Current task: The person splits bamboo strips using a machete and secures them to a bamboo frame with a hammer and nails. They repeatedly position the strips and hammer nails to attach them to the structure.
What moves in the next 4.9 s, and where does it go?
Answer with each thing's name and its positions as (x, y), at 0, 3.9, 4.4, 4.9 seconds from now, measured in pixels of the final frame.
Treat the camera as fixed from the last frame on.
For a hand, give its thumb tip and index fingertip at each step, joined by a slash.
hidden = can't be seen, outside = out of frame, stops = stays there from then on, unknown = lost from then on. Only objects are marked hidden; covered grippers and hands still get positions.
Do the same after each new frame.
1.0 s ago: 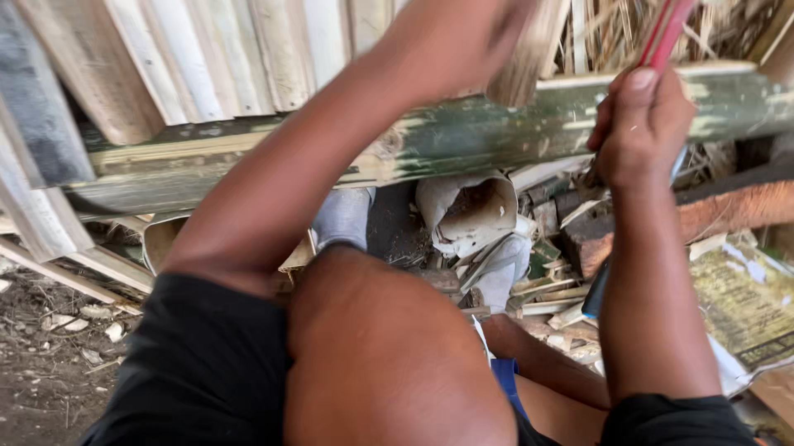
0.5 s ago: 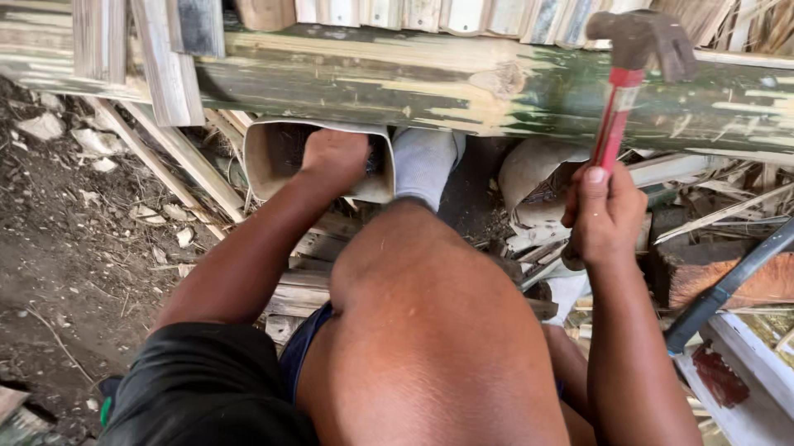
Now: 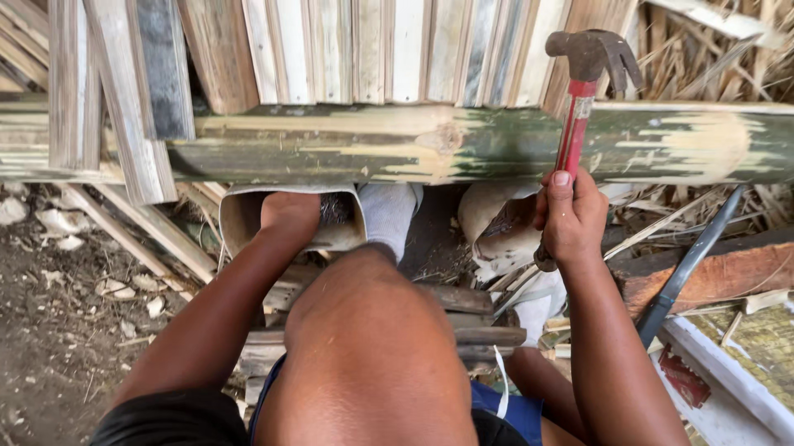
red-handled claw hammer: (574, 130) outside outside outside
right hand: (560, 172)/(546, 186) outside outside outside/(633, 25)

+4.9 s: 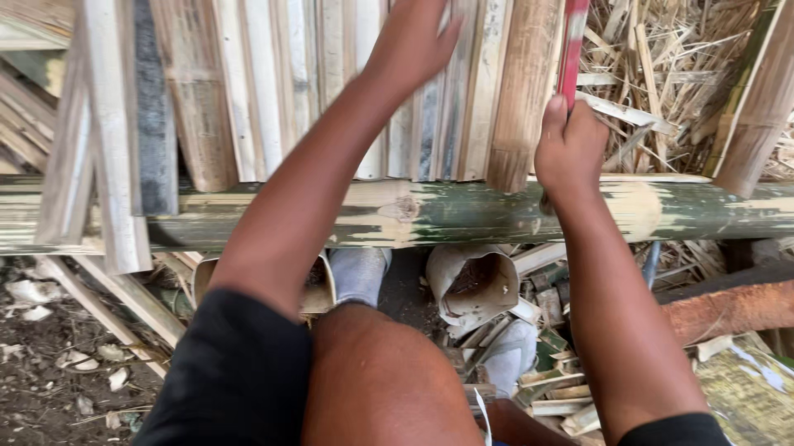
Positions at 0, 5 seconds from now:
red-handled claw hammer: (571, 62) outside
right hand: (555, 93)/(557, 115) outside/(245, 35)

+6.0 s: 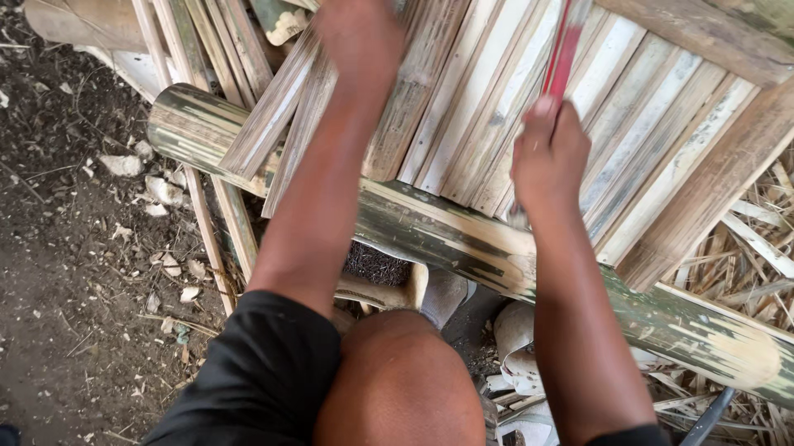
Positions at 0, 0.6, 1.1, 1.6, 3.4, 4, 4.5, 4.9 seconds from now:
red-handled claw hammer: (561, 62) (511, 78) stops
machete with black and blue handle: (707, 419) (707, 419) hidden hidden (689, 443) outside (679, 436) (676, 435)
brown bamboo crosspiece strip: hidden hidden (761, 137) (717, 90) hidden (646, 413) (636, 410) (620, 401)
long pale bamboo slat: (301, 130) (408, 18) outside stops
pale bamboo slat: (267, 109) (398, 1) hidden hidden hidden hidden hidden hidden
left hand: (363, 23)/outside (357, 43)/outside (729, 116)/outside (700, 92)/outside outside (638, 406)/(599, 394) (625, 405)/(588, 392) (592, 393)/(560, 375)
right hand: (539, 101)/(526, 126) (588, 245)/(612, 223) outside outside (662, 423)/(688, 431) outside (610, 428)/(615, 431) (605, 422)/(605, 427)

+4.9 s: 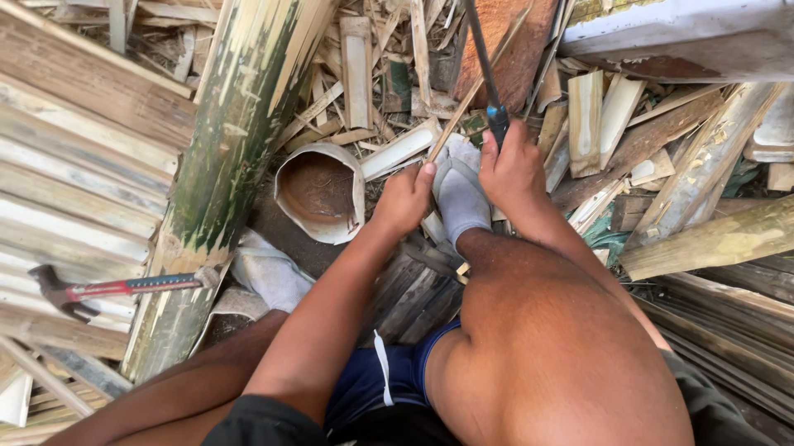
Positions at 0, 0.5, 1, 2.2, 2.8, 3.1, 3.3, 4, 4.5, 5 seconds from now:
machete with black and blue handle: (481, 56) (530, 48) (510, 35) (524, 10) (463, 53) (449, 0) outside outside stops
brown bamboo crosspiece strip: (478, 84) (501, 96) (487, 92) (501, 64) (454, 112) (428, 110) (383, 77) (13, 199) outside outside
left hand: (434, 160)/(428, 180) (444, 176)/(432, 175) (438, 180)/(425, 172) (418, 172)/(403, 166) (416, 183)/(405, 187) (406, 159)/(408, 182) (379, 141)/(350, 122) outside/(13, 174) (5, 215)/outside outside
right hand: (487, 134)/(505, 123) (496, 140)/(515, 128) (521, 137)/(527, 117) (506, 115)/(514, 109) (485, 134)/(495, 128) (480, 115)/(489, 116) (497, 101)/(520, 84) (121, 220)/(86, 200) outside outside

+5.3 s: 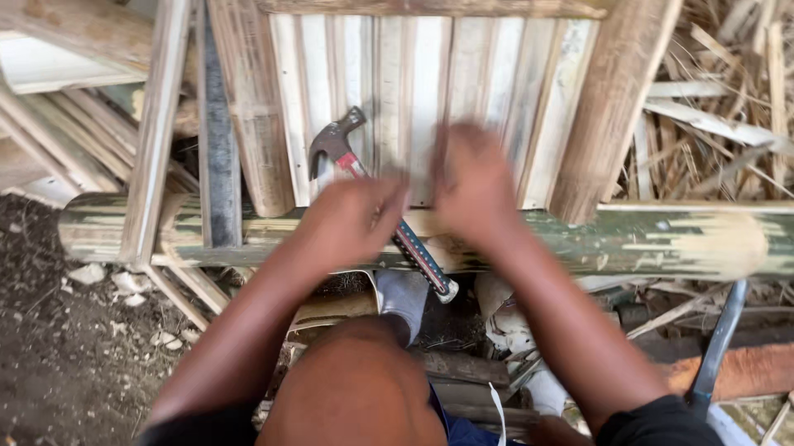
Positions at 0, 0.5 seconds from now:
red-handled claw hammer: (399, 232) (385, 251)
left hand: (399, 207)/(390, 205) (347, 301)/(349, 296)
right hand: (442, 160)/(456, 126) (406, 270)/(419, 252)

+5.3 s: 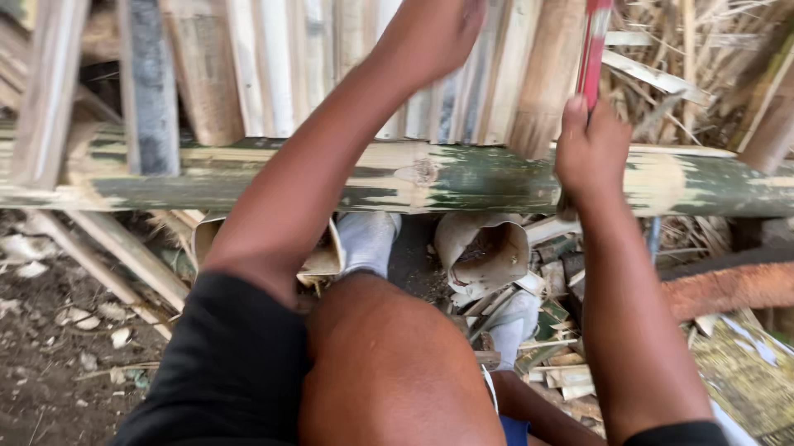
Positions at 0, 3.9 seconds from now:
red-handled claw hammer: (592, 68) outside
right hand: (573, 91)/(577, 114) outside/(313, 25)

